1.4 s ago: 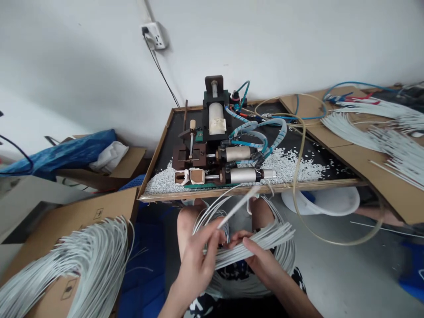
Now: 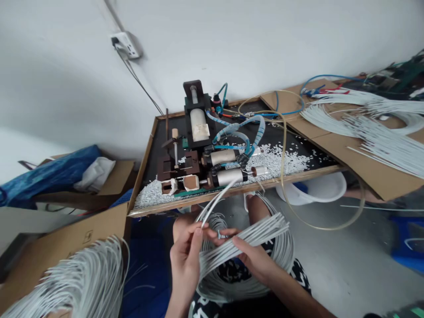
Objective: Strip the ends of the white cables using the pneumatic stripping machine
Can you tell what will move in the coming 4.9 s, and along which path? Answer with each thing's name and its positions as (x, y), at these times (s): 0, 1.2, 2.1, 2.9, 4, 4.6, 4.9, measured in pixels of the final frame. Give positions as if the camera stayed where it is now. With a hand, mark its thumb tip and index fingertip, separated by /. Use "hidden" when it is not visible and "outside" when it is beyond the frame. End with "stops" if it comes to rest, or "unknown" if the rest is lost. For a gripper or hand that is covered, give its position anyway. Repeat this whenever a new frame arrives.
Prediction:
bundle of white cables: (238, 245) (235, 255) (233, 253) (238, 247) (234, 255) stops
white cable: (204, 223) (182, 209) (179, 217) (230, 238) hidden hidden hidden
left hand: (202, 229)/(208, 226) (185, 210)/(191, 210) (182, 218)/(186, 210) (228, 238)/(235, 240) (189, 211)/(197, 214) (183, 212)/(192, 215) (184, 211)/(192, 215)
right hand: (234, 236)/(223, 233) (236, 242)/(225, 242) (235, 241)/(225, 241) (236, 239)/(229, 231) (236, 242)/(227, 241) stops

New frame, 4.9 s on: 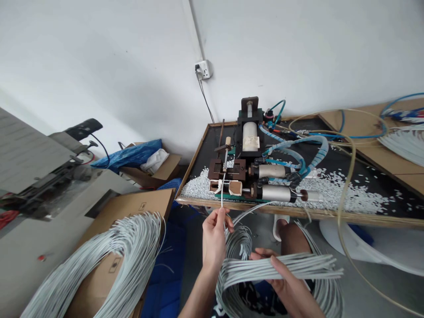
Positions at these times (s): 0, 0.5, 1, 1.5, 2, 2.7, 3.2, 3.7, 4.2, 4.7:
bundle of white cables: (266, 269) (265, 270) (272, 273) (277, 268) (267, 272) (267, 271) (268, 271) (268, 270) (267, 266) (271, 259)
white cable: hidden hidden hidden hidden (218, 214) (223, 202) (220, 202) (220, 201) (230, 216) hidden
left hand: (224, 207)/(229, 214) (226, 209)/(230, 210) (253, 242)/(259, 228) (270, 263)/(274, 266) (216, 212)/(226, 214) (226, 204)/(229, 210) (223, 200)/(225, 207) (223, 201)/(225, 208) (229, 218)/(232, 217) (264, 250)/(271, 254)

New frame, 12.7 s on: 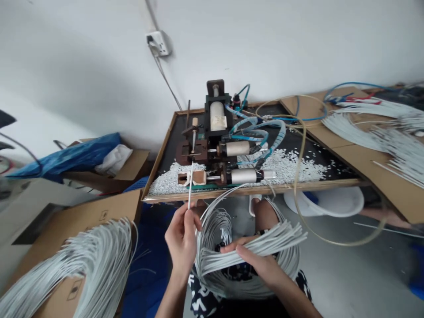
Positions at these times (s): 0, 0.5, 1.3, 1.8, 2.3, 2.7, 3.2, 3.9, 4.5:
bundle of white cables: (246, 252) (256, 258) (248, 254) (243, 252) (244, 251) (245, 252) (243, 254) (258, 259) (244, 260)
white cable: hidden hidden (238, 228) (192, 198) (193, 200) (193, 200) (188, 207) hidden hidden
left hand: (191, 210)/(195, 204) (252, 256)/(263, 254) (236, 231)/(238, 235) (196, 196)/(197, 203) (197, 197)/(198, 206) (197, 197)/(197, 204) (189, 213)/(193, 210) (253, 254)/(262, 259) (192, 201)/(202, 204)
right hand: (235, 245)/(227, 251) (222, 264)/(220, 243) (229, 248)/(223, 252) (230, 243)/(222, 249) (231, 243)/(225, 248) (233, 242)/(226, 248) (230, 244)/(224, 251) (227, 257)/(226, 257) (230, 247)/(221, 252)

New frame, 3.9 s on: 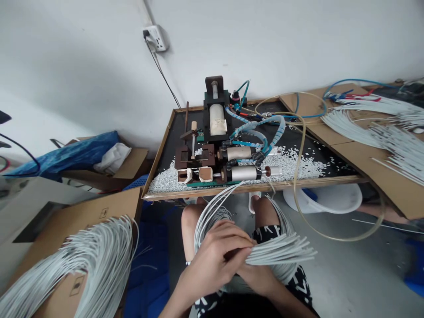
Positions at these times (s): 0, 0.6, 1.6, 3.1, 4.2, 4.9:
bundle of white cables: (257, 254) (243, 254) (243, 253) (246, 256) (247, 257) (248, 252)
white cable: hidden (194, 201) (192, 196) (229, 219) hidden hidden
left hand: (252, 249)/(261, 253) (191, 198)/(201, 201) (194, 191)/(198, 193) (229, 222)/(236, 219) (226, 224)/(227, 212) (242, 247)/(248, 246)
right hand: (226, 252)/(225, 253) (229, 243)/(221, 247) (231, 241)/(223, 249) (231, 249)/(219, 253) (233, 249)/(223, 256) (214, 254)/(212, 255)

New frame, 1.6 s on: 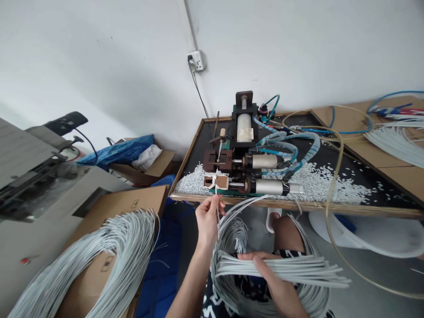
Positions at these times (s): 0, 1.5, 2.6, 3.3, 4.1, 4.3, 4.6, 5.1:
white cable: (217, 200) (248, 230) hidden hidden hidden hidden hidden hidden
white cable: hidden hidden hidden hidden (215, 204) (234, 220) (255, 241) (213, 198)
left hand: (220, 195)/(222, 198) (249, 233)/(255, 231) (245, 235)/(247, 222) (265, 261)/(273, 262) (218, 207)/(221, 203) (232, 222)/(238, 221) (252, 241)/(262, 243) (219, 201)/(218, 201)
right hand: (253, 252)/(243, 259) (254, 261)/(240, 262) (255, 261)/(244, 266) (236, 261)/(232, 262) (241, 259)/(233, 262) (243, 255)/(235, 246) (246, 248)/(240, 232) (246, 251)/(237, 253)

